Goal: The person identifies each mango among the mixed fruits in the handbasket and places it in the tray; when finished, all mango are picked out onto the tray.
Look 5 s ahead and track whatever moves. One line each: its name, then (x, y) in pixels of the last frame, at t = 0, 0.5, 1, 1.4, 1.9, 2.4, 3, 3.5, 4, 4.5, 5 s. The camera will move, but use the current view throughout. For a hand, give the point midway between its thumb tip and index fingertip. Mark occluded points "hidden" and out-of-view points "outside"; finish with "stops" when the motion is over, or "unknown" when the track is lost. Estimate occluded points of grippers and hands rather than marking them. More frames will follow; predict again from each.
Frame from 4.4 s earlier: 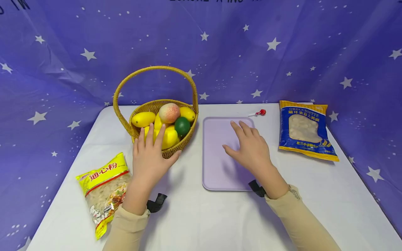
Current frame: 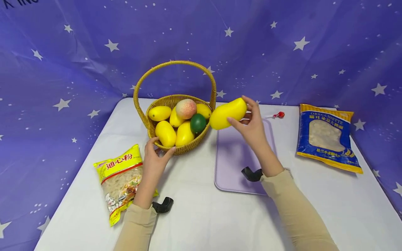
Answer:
yellow mango: (228, 114) (231, 130) (225, 129) stops
right hand: (234, 108) (233, 120) (225, 119) (226, 119) (230, 115) (219, 109) (170, 116) (159, 129) stops

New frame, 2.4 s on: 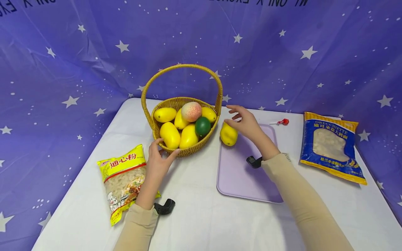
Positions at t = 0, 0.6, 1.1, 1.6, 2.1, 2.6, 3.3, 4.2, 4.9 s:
yellow mango: (170, 135) (170, 135) (168, 134) (167, 133) (167, 132) (167, 133) (167, 131) (190, 123) (248, 120)
right hand: (225, 113) (176, 118) (165, 130) (164, 132) (164, 133) (163, 132) (163, 131) (186, 123) (246, 114)

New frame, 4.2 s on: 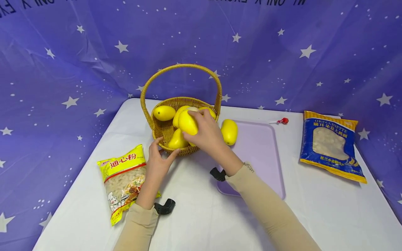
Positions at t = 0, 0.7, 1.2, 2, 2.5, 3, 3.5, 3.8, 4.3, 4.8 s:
yellow mango: (189, 123) (247, 119) (248, 130) stops
right hand: (185, 122) (245, 113) (248, 124) (246, 126) (246, 125) (248, 126) (235, 115) (213, 114) (202, 114) (202, 114)

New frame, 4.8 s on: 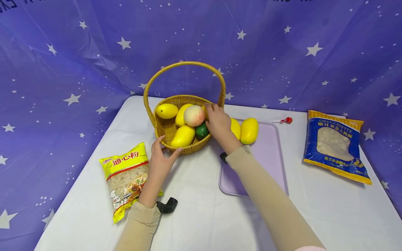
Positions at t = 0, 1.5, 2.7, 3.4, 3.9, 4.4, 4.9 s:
yellow mango: (206, 112) (211, 111) (245, 118) (275, 134) (270, 133) stops
right hand: (205, 113) (211, 111) (249, 121) (280, 136) (274, 136) (273, 136) (279, 134)

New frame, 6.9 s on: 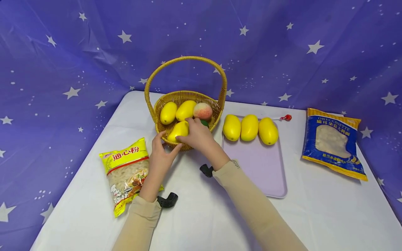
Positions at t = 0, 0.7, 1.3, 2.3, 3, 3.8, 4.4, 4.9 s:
yellow mango: (179, 132) (178, 131) (177, 129) (181, 126) (217, 136) (233, 156) stops
right hand: (180, 128) (179, 128) (175, 128) (180, 123) (215, 136) (230, 157) stops

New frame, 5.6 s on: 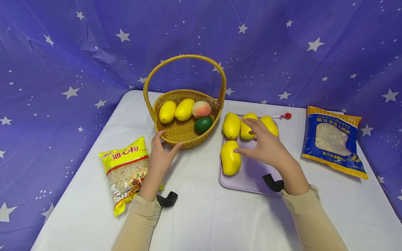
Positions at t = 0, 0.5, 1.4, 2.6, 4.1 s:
yellow mango: (185, 109) (185, 109) (183, 110) (184, 110) (193, 103)
right hand: (238, 135) (206, 114) (175, 112) (178, 113) (195, 106)

